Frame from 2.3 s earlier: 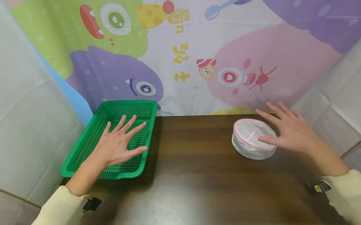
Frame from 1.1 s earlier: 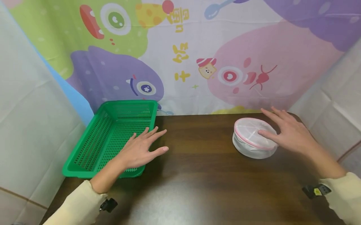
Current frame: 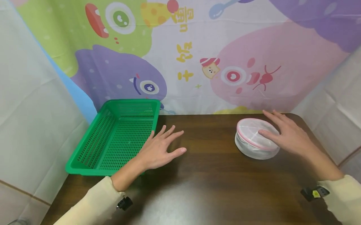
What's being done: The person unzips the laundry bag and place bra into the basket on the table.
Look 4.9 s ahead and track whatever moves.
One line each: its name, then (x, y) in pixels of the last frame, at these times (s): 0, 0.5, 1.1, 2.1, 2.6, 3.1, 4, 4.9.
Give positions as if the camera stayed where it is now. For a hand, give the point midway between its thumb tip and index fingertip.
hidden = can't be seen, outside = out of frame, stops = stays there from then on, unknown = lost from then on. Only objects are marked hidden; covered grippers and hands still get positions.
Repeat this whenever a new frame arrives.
round white mesh laundry bag with pink zipper: (257, 139) (257, 139) (257, 139) (256, 139) (253, 139) (251, 140) (241, 141) (233, 142)
left hand: (182, 139) (188, 139) (192, 139) (191, 141) (190, 140) (190, 140) (192, 145) unknown
right hand: (255, 121) (254, 121) (255, 121) (254, 128) (251, 129) (249, 130) (240, 131) (232, 133)

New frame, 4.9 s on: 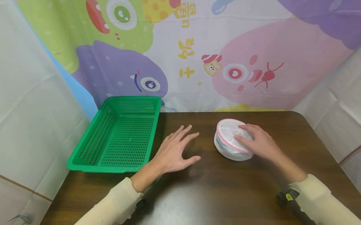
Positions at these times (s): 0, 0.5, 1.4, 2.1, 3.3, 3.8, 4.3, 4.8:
round white mesh laundry bag with pink zipper: (235, 140) (232, 141) (222, 142) (218, 144) (209, 146) stops
right hand: (233, 131) (230, 131) (221, 134) (217, 135) (212, 139) (212, 140) (212, 139) (209, 147)

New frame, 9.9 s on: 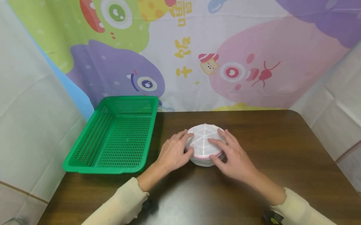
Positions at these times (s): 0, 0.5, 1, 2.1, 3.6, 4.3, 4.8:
right hand: (207, 147) (210, 145) (212, 141) stops

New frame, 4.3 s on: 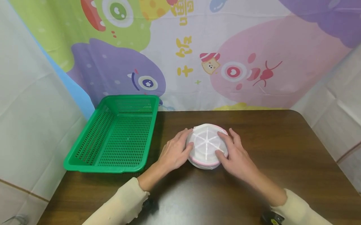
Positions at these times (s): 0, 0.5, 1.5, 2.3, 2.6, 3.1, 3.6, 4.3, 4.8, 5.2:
left hand: (190, 135) (190, 138) (191, 138) (192, 137) (191, 139) (188, 142) (193, 140) (191, 141) (192, 142) (190, 146)

